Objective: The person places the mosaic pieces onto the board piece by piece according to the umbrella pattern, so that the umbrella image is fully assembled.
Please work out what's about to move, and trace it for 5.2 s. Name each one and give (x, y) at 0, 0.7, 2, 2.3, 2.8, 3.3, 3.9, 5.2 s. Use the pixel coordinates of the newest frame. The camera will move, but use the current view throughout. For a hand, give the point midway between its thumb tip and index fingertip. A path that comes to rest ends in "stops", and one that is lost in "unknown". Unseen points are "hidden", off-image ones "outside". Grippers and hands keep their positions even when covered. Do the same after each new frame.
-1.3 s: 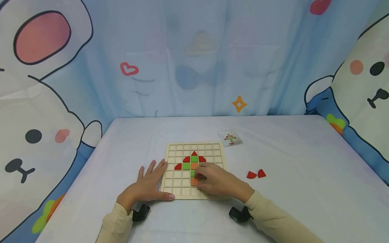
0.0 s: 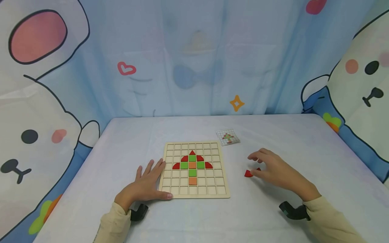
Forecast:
red quarter-circle mosaic tile: (258, 169) (258, 174) (255, 179) (243, 178) (222, 178) (205, 181) (194, 188) (192, 189)
right hand: (257, 165) (267, 175) (262, 180) (252, 179) (232, 179) (216, 183) (205, 187) (230, 170)

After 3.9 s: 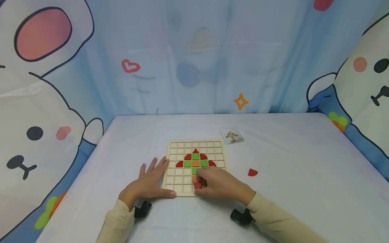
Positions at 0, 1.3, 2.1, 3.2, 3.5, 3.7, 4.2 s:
red quarter-circle mosaic tile: (252, 173) hidden (251, 171) (228, 169) (213, 172) (204, 174) (188, 183)
right hand: (209, 186) (234, 169) (260, 172) (239, 166) (225, 169) (216, 171) (203, 179)

